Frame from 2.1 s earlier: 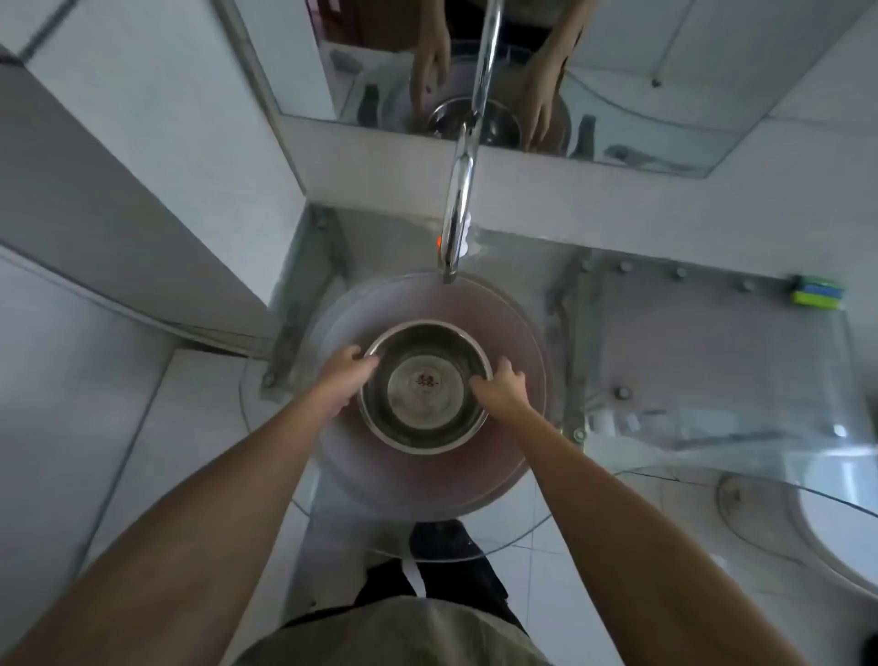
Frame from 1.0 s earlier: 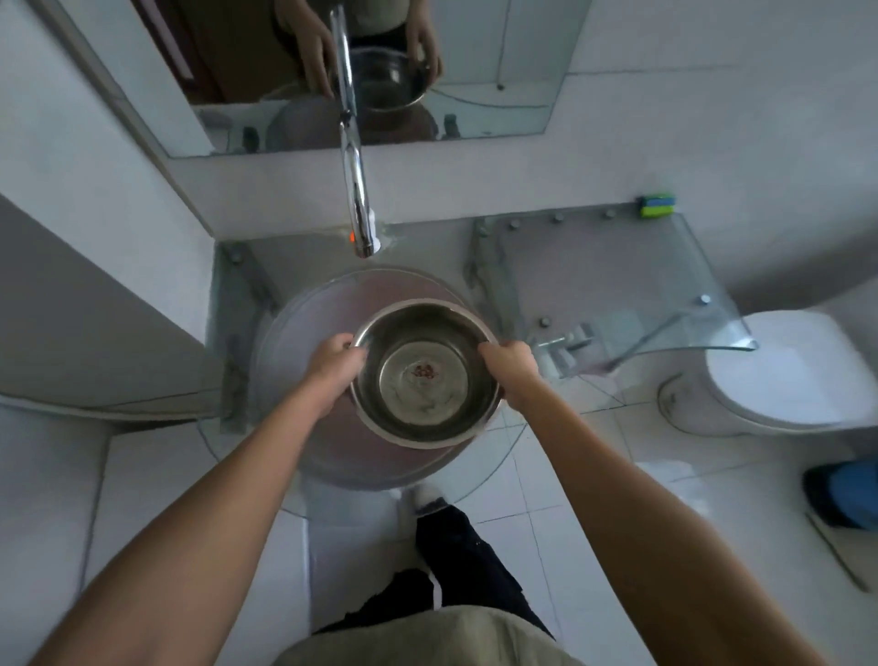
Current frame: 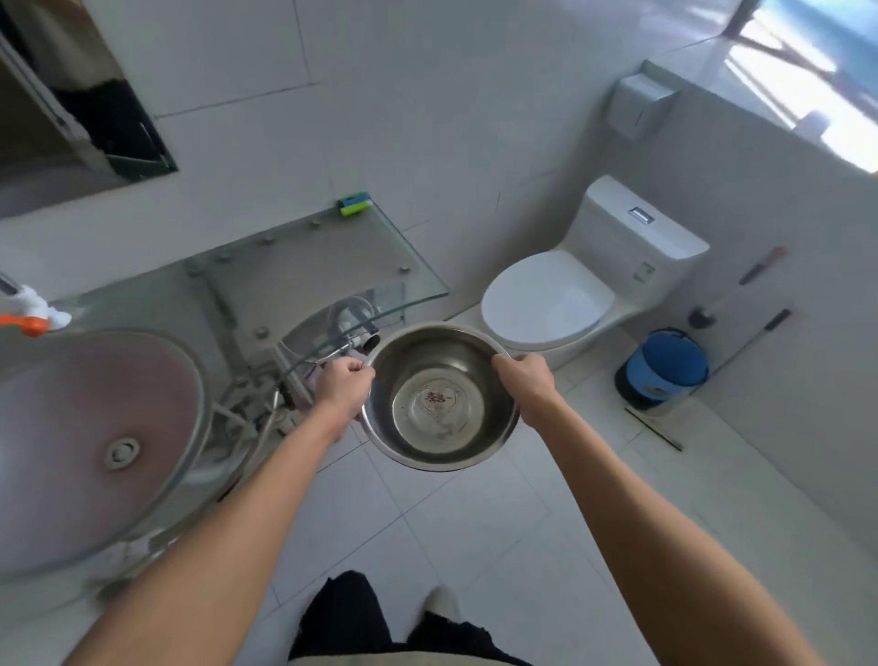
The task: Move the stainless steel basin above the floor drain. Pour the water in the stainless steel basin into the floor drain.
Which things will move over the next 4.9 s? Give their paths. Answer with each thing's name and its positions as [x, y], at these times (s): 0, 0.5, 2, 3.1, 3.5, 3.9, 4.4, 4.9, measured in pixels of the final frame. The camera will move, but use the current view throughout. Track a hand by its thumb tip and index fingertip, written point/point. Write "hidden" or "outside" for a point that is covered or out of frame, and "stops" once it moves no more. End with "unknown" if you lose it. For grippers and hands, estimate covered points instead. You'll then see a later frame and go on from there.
stainless steel basin: [439, 397] [523, 352] [471, 391] [426, 401] stops
left hand: [367, 377]/[374, 383] [465, 329]/[472, 329] [440, 406]/[441, 401] [401, 416]/[404, 412] [398, 410]/[401, 406] stops
right hand: [498, 366]/[495, 379] [576, 334]/[569, 345] [481, 365]/[484, 372] [440, 382]/[440, 382] [440, 379]/[441, 380] stops

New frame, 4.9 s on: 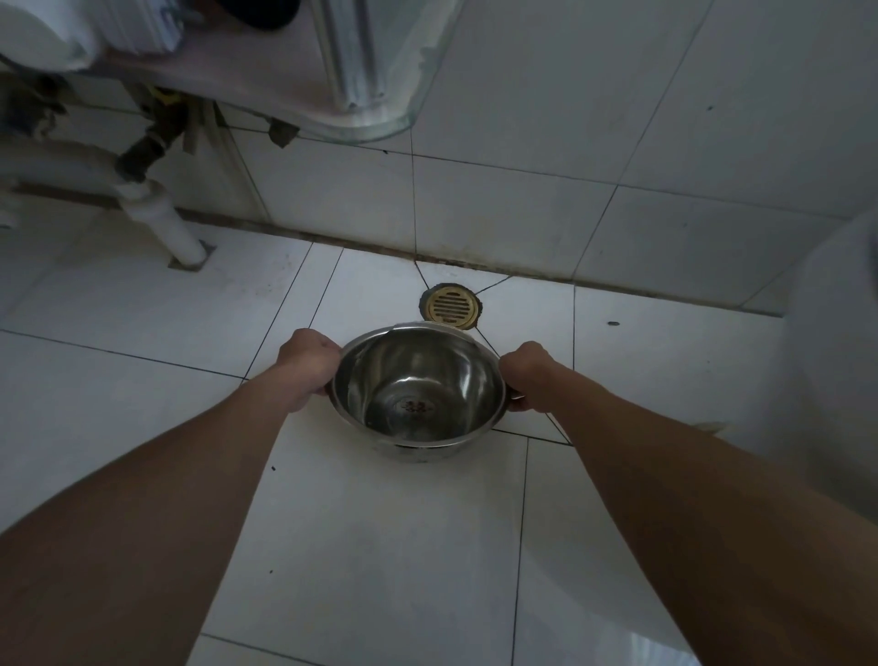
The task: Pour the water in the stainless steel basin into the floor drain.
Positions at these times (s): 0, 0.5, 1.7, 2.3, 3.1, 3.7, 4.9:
stainless steel basin: [418, 390] [417, 390] [419, 388] [418, 388] [420, 380] [414, 356] [378, 295]
left hand: [333, 357]/[342, 362] [334, 358]/[341, 362] [338, 354]/[344, 354] [340, 356]/[346, 352] [347, 345]/[344, 342] [343, 322]/[342, 319] [353, 279]/[348, 265]
right hand: [497, 373]/[494, 381] [498, 374]/[496, 379] [501, 372]/[496, 378] [503, 371]/[497, 375] [503, 366]/[498, 370] [496, 357]/[494, 361] [496, 346]/[496, 349]

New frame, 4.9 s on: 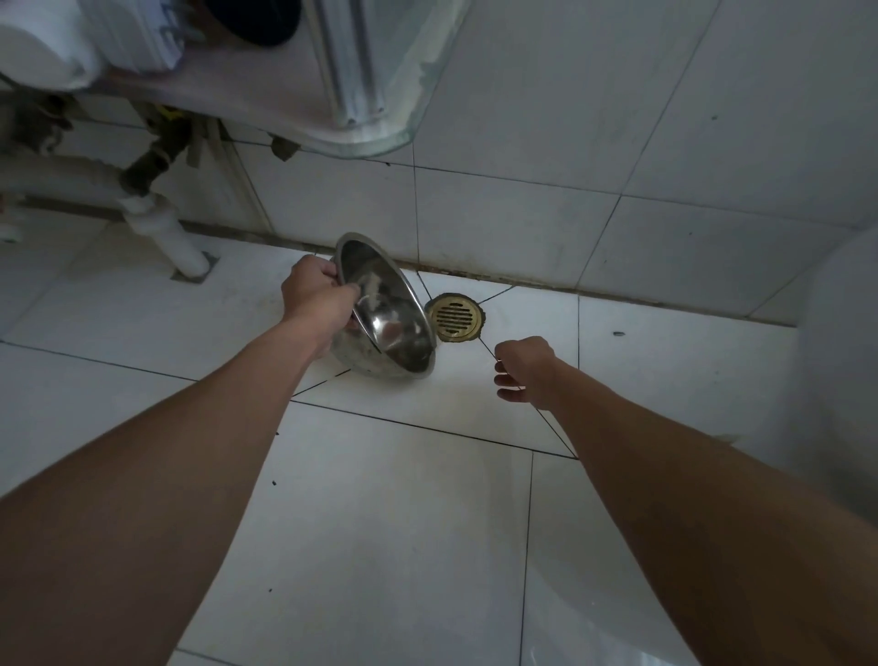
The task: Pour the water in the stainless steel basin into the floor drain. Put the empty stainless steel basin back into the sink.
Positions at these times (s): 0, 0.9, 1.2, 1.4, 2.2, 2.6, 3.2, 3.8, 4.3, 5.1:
stainless steel basin: [380, 308] [411, 280] [420, 266] [427, 250] [416, 258] [415, 287] [430, 340] [188, 451] hidden hidden
left hand: [355, 291]/[349, 278] [371, 288]/[368, 278] [380, 282]/[382, 271] [381, 279]/[389, 268] [367, 280]/[361, 269] [358, 312]/[349, 280] [356, 350]/[347, 326] outside unknown
right hand: [500, 358]/[500, 360] [495, 356]/[492, 360] [496, 355]/[491, 361] [497, 353]/[491, 359] [493, 350]/[490, 356] [498, 341]/[499, 346] [529, 354]/[511, 345] [480, 424]/[475, 415] unknown

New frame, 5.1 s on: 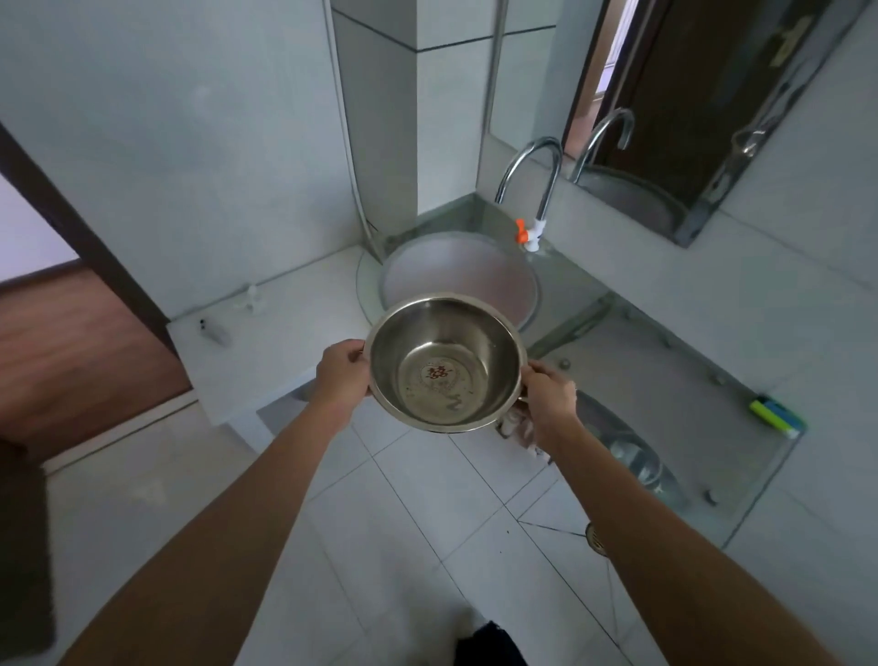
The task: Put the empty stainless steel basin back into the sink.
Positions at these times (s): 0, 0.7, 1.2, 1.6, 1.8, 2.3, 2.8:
stainless steel basin: [444, 364] [452, 255] [461, 257] [461, 286] [463, 291] stops
left hand: [363, 360]/[380, 358] [395, 249]/[409, 245] [423, 237]/[433, 238] [433, 266]/[442, 262] [439, 272]/[446, 269] [434, 270]/[437, 270] [435, 270]/[436, 272]
right hand: [524, 376]/[512, 367] [505, 270]/[503, 268] [493, 284]/[491, 283] [479, 315]/[481, 313] [480, 319]/[483, 313] [466, 324]/[468, 326] [463, 321]/[467, 329]

